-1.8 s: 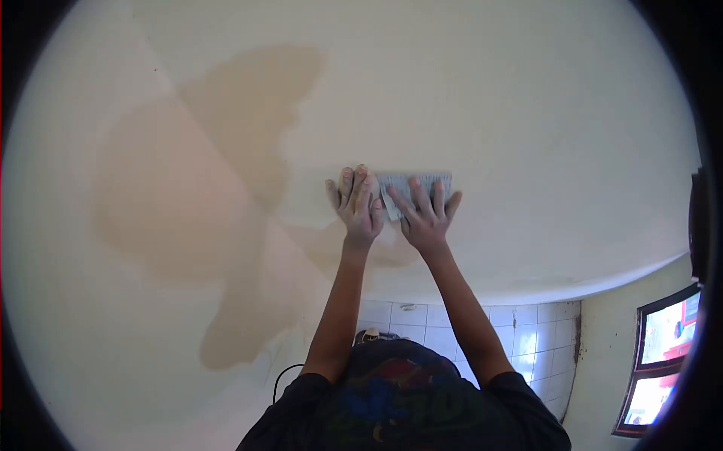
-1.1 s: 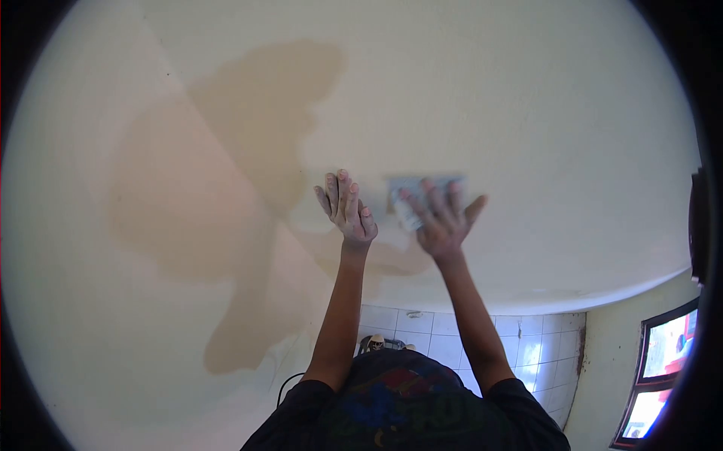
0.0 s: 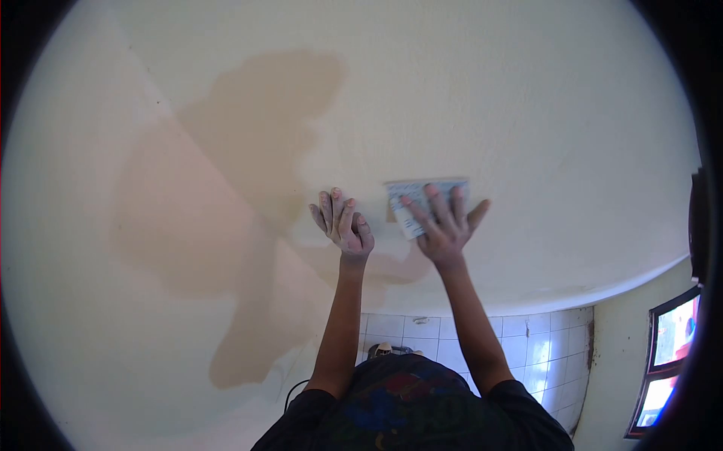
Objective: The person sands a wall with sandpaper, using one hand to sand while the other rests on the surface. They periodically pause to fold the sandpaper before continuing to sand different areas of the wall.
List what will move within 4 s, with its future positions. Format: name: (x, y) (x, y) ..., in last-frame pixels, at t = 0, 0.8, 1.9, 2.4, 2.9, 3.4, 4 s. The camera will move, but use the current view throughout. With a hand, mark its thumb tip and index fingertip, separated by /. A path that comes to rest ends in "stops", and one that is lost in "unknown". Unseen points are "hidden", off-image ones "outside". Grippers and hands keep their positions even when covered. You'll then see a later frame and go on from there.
sandpaper sheet with blue lettering: (427, 204) (475, 160) (470, 183) (467, 154) (432, 189) (441, 183) (445, 201)
left hand: (360, 218)/(351, 199) (333, 206)/(322, 190) unknown
right hand: (418, 215)/(408, 197) (450, 181)/(438, 147) (439, 205)/(439, 169) (438, 184)/(427, 142) (412, 201)/(398, 181) (419, 200)/(408, 177) (425, 214)/(416, 190)

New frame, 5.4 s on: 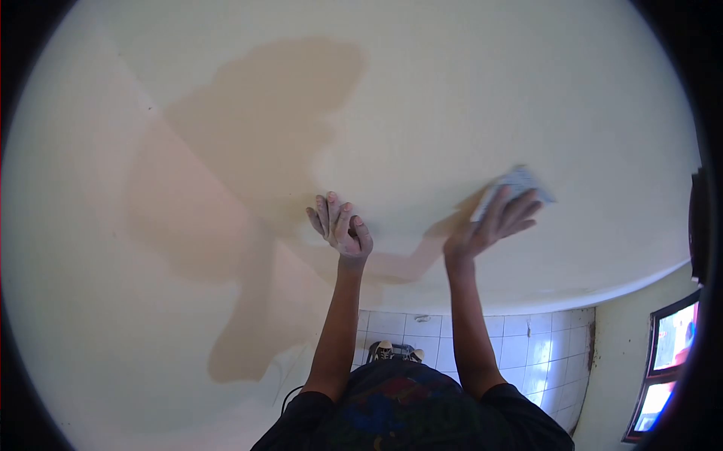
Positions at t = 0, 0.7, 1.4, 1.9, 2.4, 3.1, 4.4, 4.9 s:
sandpaper sheet with blue lettering: (512, 196) (484, 214) (481, 221) (493, 199) (525, 195) (454, 231) (481, 236) (482, 236)
right hand: (476, 207)/(499, 180) (463, 228)/(480, 201) (457, 235)/(460, 209) (474, 211)/(488, 185) (494, 202)/(510, 181) (440, 237)/(439, 217) (464, 246)/(464, 225) (462, 246)/(465, 226)

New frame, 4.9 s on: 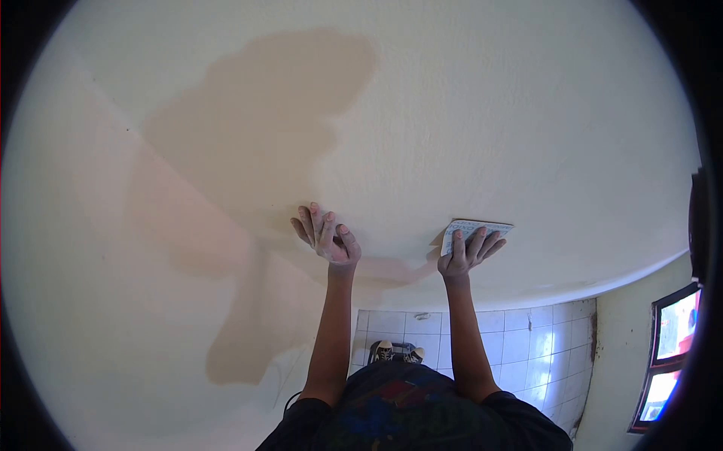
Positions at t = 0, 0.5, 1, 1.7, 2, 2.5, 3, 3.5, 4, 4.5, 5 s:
sandpaper sheet with blue lettering: (473, 237) (495, 210) (479, 226) (480, 228) (466, 240) (456, 227) (496, 205) (451, 235) (451, 235) (450, 235) (570, 176)
right hand: (453, 247)/(455, 228) (470, 230)/(480, 197) (459, 239)/(456, 215) (459, 241)/(456, 217) (450, 249)/(443, 228) (439, 236)/(437, 215) (463, 221)/(470, 192) (428, 246)/(422, 229) (431, 245)/(423, 230) (432, 240)/(425, 231) (540, 188)/(548, 165)

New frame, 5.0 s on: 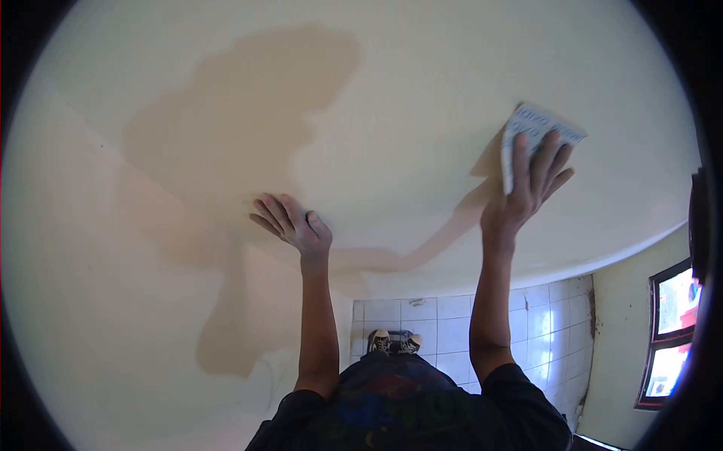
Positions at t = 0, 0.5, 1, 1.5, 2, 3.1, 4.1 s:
sandpaper sheet with blue lettering: (537, 143) (561, 134) (520, 148) (448, 175) (414, 192) (376, 186) (421, 141)
right hand: (504, 160)/(509, 133) (532, 151)/(536, 123) (488, 164)/(493, 139) (426, 187)/(413, 166) (406, 208)/(382, 190) (379, 197)/(353, 183) (405, 171)/(381, 147)

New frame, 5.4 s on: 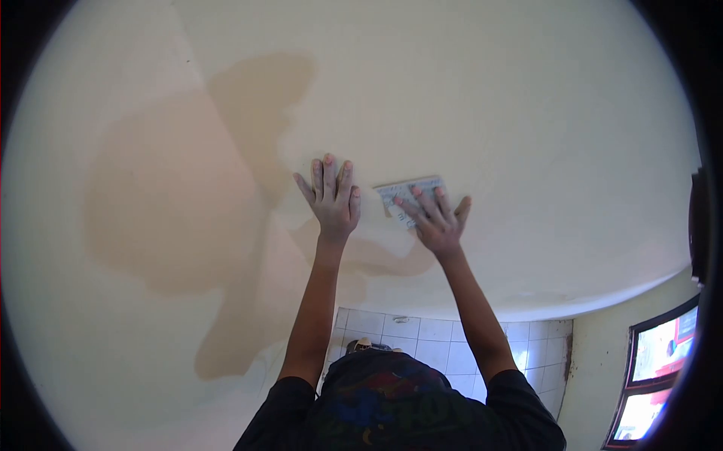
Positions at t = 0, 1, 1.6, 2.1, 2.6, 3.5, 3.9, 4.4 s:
sandpaper sheet with blue lettering: (411, 200) (323, 180) (365, 197) (417, 209) (431, 202) (435, 86) (382, 181) (414, 202)
left hand: (356, 190)/(344, 160) (289, 194)/(276, 162) (314, 193)/(298, 164) (369, 178)/(362, 149) (372, 186)/(368, 157) (324, 199)/(310, 173) (327, 199)/(321, 175) (368, 184)/(361, 152)
right hand: (419, 209)/(400, 198) (332, 195)/(305, 185) (380, 204)/(359, 193) (413, 218)/(401, 205) (421, 211)/(414, 196) (414, 127)/(393, 91) (384, 192)/(365, 178) (403, 208)/(397, 194)

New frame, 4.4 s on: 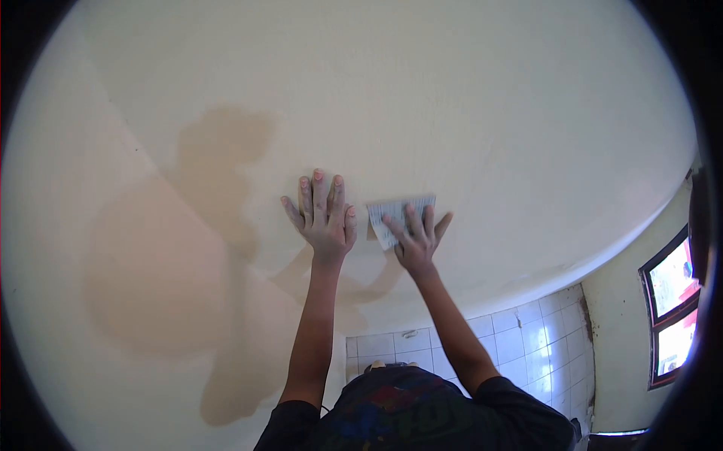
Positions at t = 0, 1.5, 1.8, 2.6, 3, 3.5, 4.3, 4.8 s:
sandpaper sheet with blue lettering: (401, 219) (413, 147) (394, 239) (456, 159) (459, 171) (448, 176) (396, 67) outside
left hand: (349, 209)/(334, 176) (339, 220)/(331, 191) (335, 223)/(330, 196) (386, 206)/(388, 180) (396, 206)/(398, 181) (383, 204)/(381, 174) (357, 216)/(329, 181) (347, 222)/(310, 186)
right hand: (391, 228)/(381, 214) (400, 174)/(390, 145) (389, 244)/(381, 230) (439, 182)/(436, 153) (437, 193)/(441, 165) (428, 194)/(429, 168) (383, 109)/(360, 61) outside

